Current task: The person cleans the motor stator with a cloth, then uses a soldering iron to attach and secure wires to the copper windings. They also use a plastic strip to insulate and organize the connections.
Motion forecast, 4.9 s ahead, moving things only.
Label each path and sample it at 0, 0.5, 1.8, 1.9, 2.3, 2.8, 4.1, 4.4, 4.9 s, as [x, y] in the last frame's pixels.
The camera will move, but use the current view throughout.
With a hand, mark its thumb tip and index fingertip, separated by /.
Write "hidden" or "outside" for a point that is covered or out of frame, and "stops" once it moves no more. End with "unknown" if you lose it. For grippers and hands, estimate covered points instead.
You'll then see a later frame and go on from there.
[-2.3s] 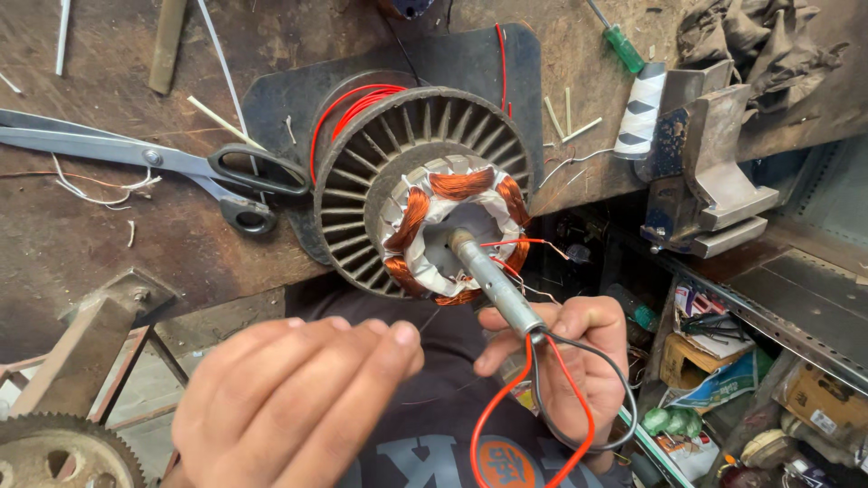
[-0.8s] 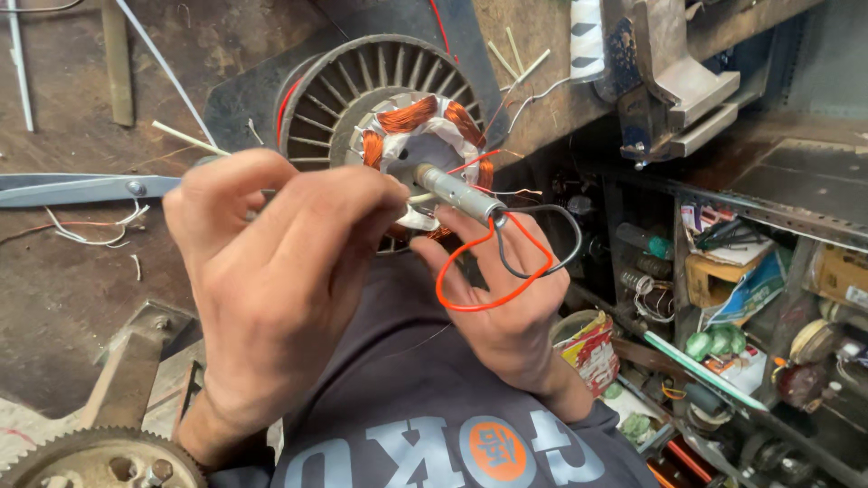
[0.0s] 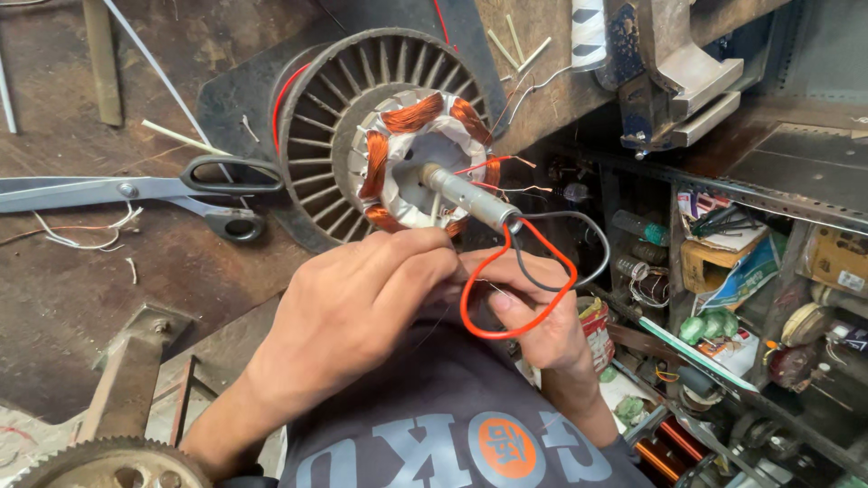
thin wire lead with short cream sleeve: [435, 211] [422, 221] [433, 221] [435, 223] [440, 223] [444, 244] [430, 221] stops
left hand: [434, 294]/[440, 261] [422, 296]/[430, 263] [438, 269]/[441, 250] [449, 276]/[447, 253] [464, 276]/[462, 250] [449, 284]/[473, 244] [456, 274]/[461, 238] [458, 273]/[464, 240] [461, 283]/[465, 242]
right hand: [498, 301]/[467, 281] [523, 331]/[468, 294] [475, 273]/[479, 243] [481, 276]/[478, 248] [493, 271]/[482, 263] [497, 263]/[482, 241] [488, 253]/[491, 241] [490, 247]/[492, 238] [478, 274]/[486, 258]

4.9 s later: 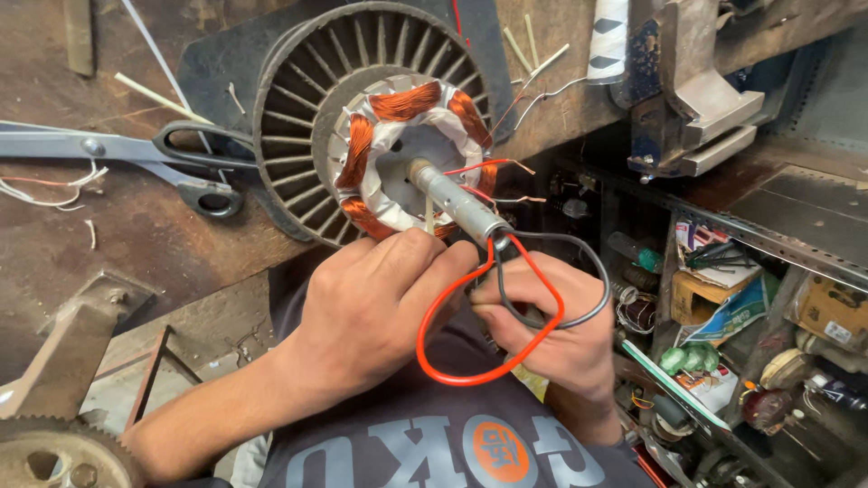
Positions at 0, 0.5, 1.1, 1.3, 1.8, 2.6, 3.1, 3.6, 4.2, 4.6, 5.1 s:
right hand: [474, 282]/[484, 266] [492, 270]/[497, 253] [478, 268]/[488, 252] [482, 259]/[496, 247] [480, 293]/[486, 282] [479, 271]/[494, 260] [483, 299]/[496, 283] [476, 271]/[489, 254] [481, 275]/[493, 259] [486, 300]/[498, 286] [475, 268]/[487, 253]

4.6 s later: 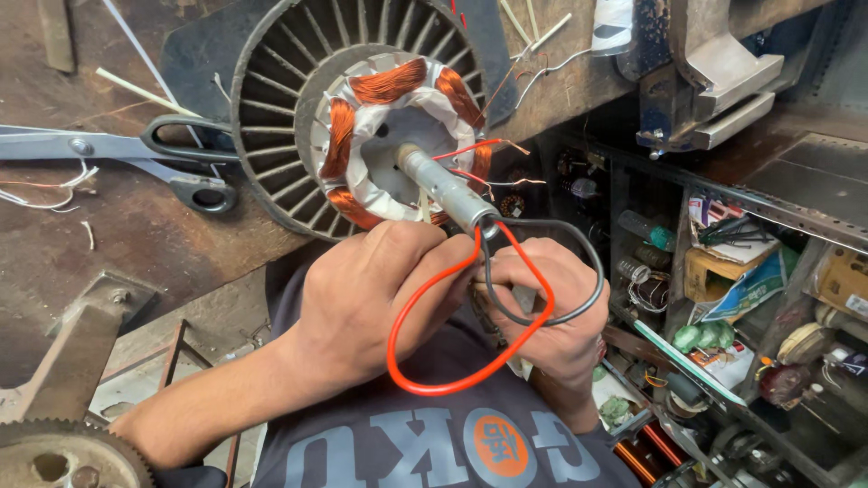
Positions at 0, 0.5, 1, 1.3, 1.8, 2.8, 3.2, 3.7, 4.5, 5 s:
thin wire lead with short cream sleeve: [425, 207] [421, 208] [424, 204] [429, 202] [424, 207] [423, 200] [420, 200] [417, 202] [422, 207] [407, 198]
left hand: [461, 268]/[470, 237] [452, 281]/[472, 237] [456, 280]/[470, 235] [458, 287]/[469, 240] [453, 279]/[476, 241] [451, 285]/[470, 242] [455, 285]/[471, 240] [452, 281]/[464, 244] [452, 285]/[468, 254] [442, 266]/[459, 246]
right hand: [488, 293]/[500, 278] [474, 261]/[486, 246] [476, 274]/[484, 256] [478, 281]/[485, 259] [496, 265]/[507, 261] [480, 261]/[490, 246] [477, 264]/[487, 249] [478, 263]/[490, 251] [487, 259]/[495, 248] [492, 259]/[482, 257]

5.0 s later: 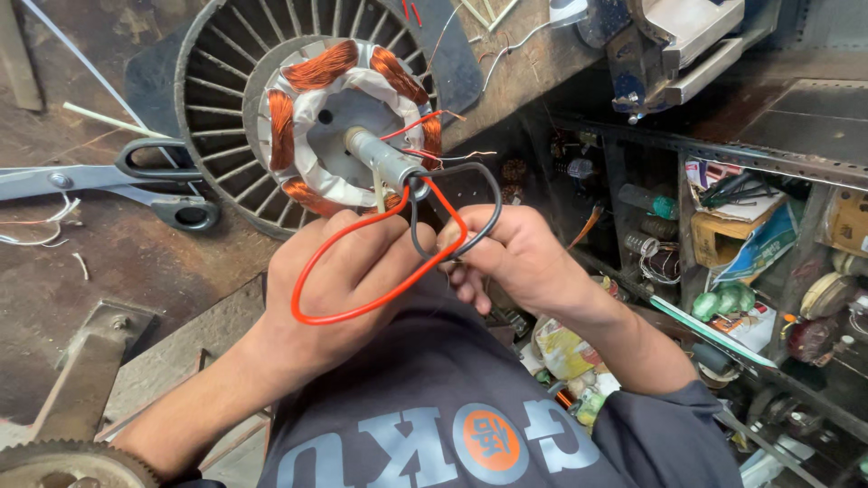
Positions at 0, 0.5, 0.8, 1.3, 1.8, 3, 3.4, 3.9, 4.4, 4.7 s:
large scissors with black handles: [68, 180] [68, 180] [68, 180] [68, 180] [276, 373] [443, 249] [444, 238] [593, 18] outside outside
thin wire lead with short cream sleeve: [378, 192] [408, 179] [431, 180] [395, 192] [395, 192] hidden [391, 216] [404, 194] [421, 209] [408, 203]
left hand: [414, 251]/[425, 228] [409, 274]/[425, 239] [307, 294]/[329, 281] [122, 309]/[90, 310] [291, 487]/outside [448, 244]/[450, 212] [440, 246]/[452, 216] [428, 249]/[431, 218] [424, 282]/[452, 254] [414, 275]/[441, 257]
right hand: [467, 242]/[458, 242] [454, 248]/[457, 243] [443, 255]/[446, 252] [143, 238]/[64, 181] [398, 419]/[343, 364] [405, 313]/[453, 219] [414, 282]/[459, 211] [553, 105]/[616, 37] [549, 59]/[558, 24] [535, 220]/[523, 221]

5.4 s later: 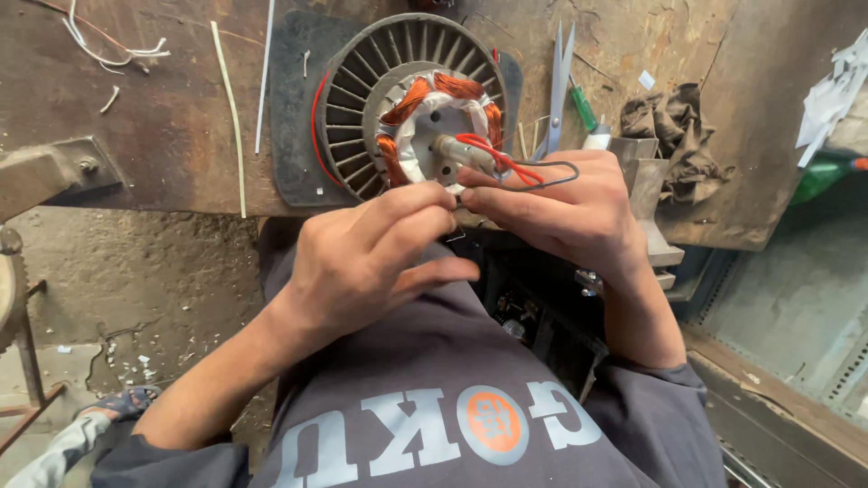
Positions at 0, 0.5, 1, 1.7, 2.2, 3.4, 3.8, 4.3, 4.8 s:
thin wire lead with short cream sleeve: [453, 192] [440, 190] [441, 194] [437, 191] [437, 193] [440, 216] [439, 211] [442, 212] [443, 192]
left hand: [466, 266]/[448, 209] [441, 249]/[442, 218] [433, 235]/[449, 211] [456, 254]/[443, 215] [457, 247]/[442, 209] [431, 232]/[427, 213] [434, 227]/[428, 204] [429, 222]/[424, 201] [423, 218]/[428, 189]
right hand: [480, 206]/[475, 190] [487, 198]/[460, 183] [481, 198]/[459, 181] [469, 206]/[452, 187] [466, 217]/[452, 192] [458, 219]/[449, 204] [461, 217]/[452, 196] [461, 204]/[453, 197] [465, 200]/[460, 180]

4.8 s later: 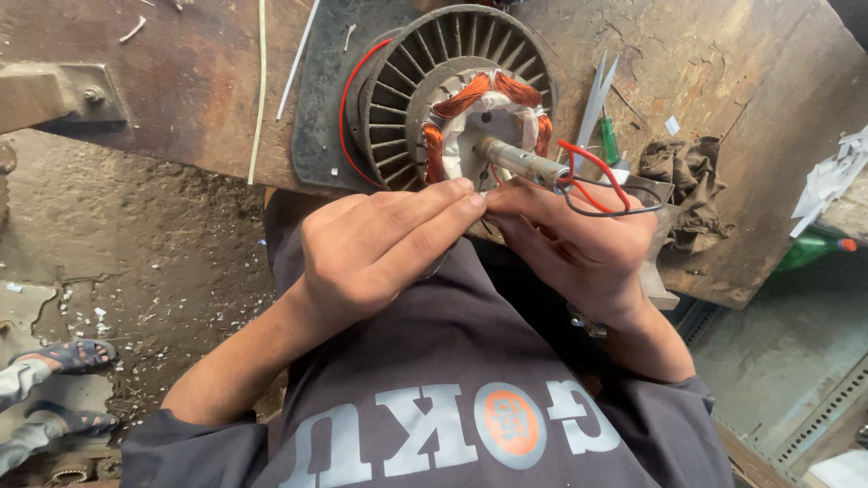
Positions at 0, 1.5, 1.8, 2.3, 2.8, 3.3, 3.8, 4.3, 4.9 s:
thin wire lead with short cream sleeve: [483, 199] [483, 202] [480, 215] [492, 205] [497, 202] [508, 192] [520, 195] [523, 188] [526, 180]
left hand: [456, 223]/[473, 194] [461, 215]/[467, 187] [467, 225]/[475, 188] [481, 214]/[476, 191] [480, 219]/[475, 192] [473, 205]/[483, 173] [492, 181]/[510, 161] [481, 182]/[519, 164] [493, 203]/[514, 161]
right hand: [498, 212]/[502, 190] [497, 213]/[503, 188] [500, 224]/[501, 201] [520, 211]/[520, 194] [518, 220]/[530, 186] [536, 199]/[548, 169] [537, 210]/[549, 185] [536, 204]/[544, 176] [561, 199]/[575, 156]

